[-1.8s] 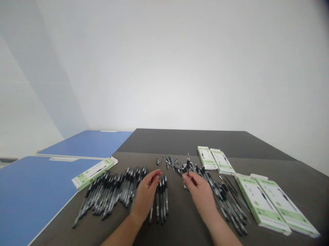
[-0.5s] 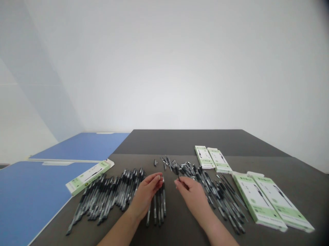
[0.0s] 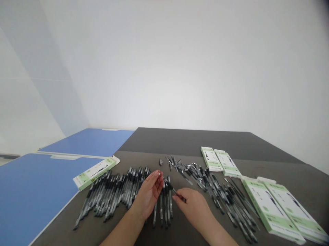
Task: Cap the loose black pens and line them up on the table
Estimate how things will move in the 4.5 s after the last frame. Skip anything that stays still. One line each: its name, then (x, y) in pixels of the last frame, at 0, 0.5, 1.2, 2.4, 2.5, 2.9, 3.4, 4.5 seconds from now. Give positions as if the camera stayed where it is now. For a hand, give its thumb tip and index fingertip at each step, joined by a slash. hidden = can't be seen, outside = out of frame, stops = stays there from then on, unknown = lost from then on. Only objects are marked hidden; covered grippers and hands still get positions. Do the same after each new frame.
black gel pen: (178, 195) (177, 194) (178, 195) (181, 201) (182, 201) (185, 200) (193, 182) (179, 190)
left hand: (158, 174)/(159, 173) (164, 178)/(167, 178) (165, 179)/(169, 179) (169, 181)/(173, 182) (170, 179)/(174, 181) (173, 178)/(177, 181) (173, 163)/(171, 167) (166, 176)/(166, 176)
right hand: (177, 196)/(179, 205) (174, 193)/(172, 204) (175, 192)/(171, 197) (176, 192)/(171, 201) (176, 190)/(172, 198) (180, 188)/(175, 196) (191, 174)/(186, 179) (176, 190)/(174, 197)

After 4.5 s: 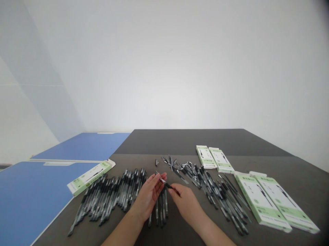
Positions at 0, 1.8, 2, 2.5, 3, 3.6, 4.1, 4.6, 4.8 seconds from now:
black gel pen: (173, 189) (175, 200) stops
black gel pen: hidden hidden hidden (184, 176) (185, 190) (175, 192) (177, 198) stops
thin pen refill: (182, 178) (182, 178) (182, 178) (172, 182) (171, 183) (150, 174) (150, 174) (149, 174) (155, 176)
left hand: (160, 177)/(161, 176) (158, 177)/(161, 177) (158, 177)/(161, 177) (159, 178)/(162, 177) (161, 178)/(165, 178) (145, 171)/(148, 173) (146, 172)/(148, 173) (146, 171)/(149, 173) (154, 175)/(157, 175)
right hand: (171, 189)/(170, 197) (195, 177)/(194, 178) (192, 176)/(191, 177) (188, 181)/(188, 181) (185, 189)/(184, 193) (174, 196)/(176, 200) (176, 205)/(177, 209) (176, 202)/(177, 206) (175, 200)/(177, 205)

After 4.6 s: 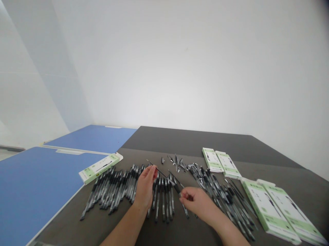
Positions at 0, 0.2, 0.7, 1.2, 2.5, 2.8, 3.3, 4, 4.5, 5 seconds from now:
black gel pen: (184, 195) (184, 195) (195, 179) (197, 176) (186, 190) (184, 189) (182, 193) (183, 192) (185, 184) (192, 178)
thin pen refill: (158, 170) (164, 173) (179, 182) stops
left hand: (156, 168)/(158, 169) (163, 171)/(165, 172) (174, 174)/(175, 171) (180, 169)/(180, 171) (169, 179)/(169, 177) (172, 182)/(171, 180) (172, 182)/(175, 182) (172, 180)/(174, 181) (169, 169)/(171, 166) (165, 161)/(163, 164)
right hand: (182, 200)/(183, 204) (182, 199)/(184, 203) (193, 176)/(192, 180) (195, 174)/(193, 178) (185, 190)/(180, 189) (184, 189)/(178, 188) (180, 192)/(177, 192) (177, 191)/(175, 187) (185, 182)/(181, 186) (192, 176)/(187, 180)

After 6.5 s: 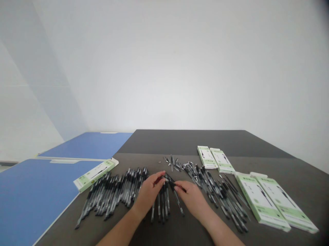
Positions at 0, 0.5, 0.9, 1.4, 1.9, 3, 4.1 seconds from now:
black gel pen: (179, 187) (184, 186) (181, 191) (183, 202) stops
black gel pen: hidden hidden hidden hidden hidden (192, 175) (178, 191)
thin pen refill: (172, 180) (172, 180) (172, 180) (175, 180) (174, 177) (159, 182) (150, 173)
left hand: (163, 180)/(165, 173) (160, 184)/(164, 182) (163, 187)/(169, 185) (162, 186)/(169, 184) (162, 185)/(168, 184) (158, 179)/(161, 181) (148, 171)/(150, 171)
right hand: (177, 187)/(172, 185) (187, 187)/(184, 183) (188, 192)/(182, 184) (185, 191)/(182, 192) (182, 180)/(181, 182) (195, 177)/(196, 180) (181, 194)/(179, 198)

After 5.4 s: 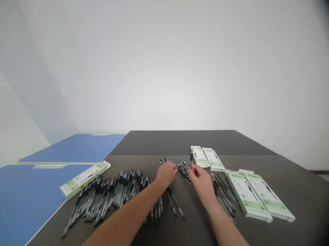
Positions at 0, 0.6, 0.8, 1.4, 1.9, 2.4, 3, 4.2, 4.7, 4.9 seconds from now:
black gel pen: (191, 166) (189, 165) (181, 169) (170, 189) (168, 180) (168, 183) (170, 186) (187, 171) (186, 172) (182, 176)
black pen cap: hidden hidden hidden hidden hidden hidden hidden (169, 165) (171, 164) (159, 170)
left hand: (177, 170)/(179, 172) (180, 168)/(182, 169) (167, 168)/(169, 166) (152, 170)/(153, 170) (157, 173)/(159, 171) (158, 174)/(160, 172) (160, 175)/(163, 173) (169, 168)/(173, 167) (171, 168)/(173, 166) (159, 173)/(160, 171)
right hand: (189, 170)/(189, 173) (188, 171)/(187, 174) (182, 176)/(181, 180) (174, 192)/(172, 195) (173, 184)/(167, 185) (171, 183)/(166, 187) (168, 187)/(168, 186) (184, 170)/(182, 176) (182, 170)/(181, 177) (179, 177)/(175, 179)

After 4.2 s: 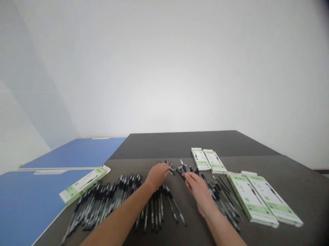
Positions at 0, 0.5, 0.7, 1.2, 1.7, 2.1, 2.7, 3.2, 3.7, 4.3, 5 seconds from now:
black gel pen: (187, 175) (186, 176) (183, 181) (174, 189) (172, 193) (175, 188) (178, 213) (176, 215) stops
black gel pen: hidden hidden hidden hidden hidden hidden hidden (203, 190) (198, 188) (159, 188) (164, 195)
black pen cap: (169, 168) (171, 168) (159, 174) (157, 185) (162, 191) hidden hidden hidden hidden hidden hidden
left hand: (170, 171)/(173, 170) (171, 172)/(173, 170) (159, 177)/(160, 175) (156, 188)/(158, 183) (160, 193)/(163, 192) (156, 188)/(157, 179) (157, 190)/(162, 187) (156, 190)/(162, 187) (158, 190)/(163, 187) (159, 183)/(164, 186) (165, 189)/(169, 195)
right hand: (184, 173)/(182, 180) (182, 174)/(181, 181) (179, 181)/(175, 183) (174, 191)/(171, 192) (171, 195)/(168, 197) (178, 187)/(174, 186) (187, 201)/(186, 201) (204, 194)/(205, 196) (197, 192)/(198, 196) (184, 180)/(185, 182) (185, 182)/(184, 186)

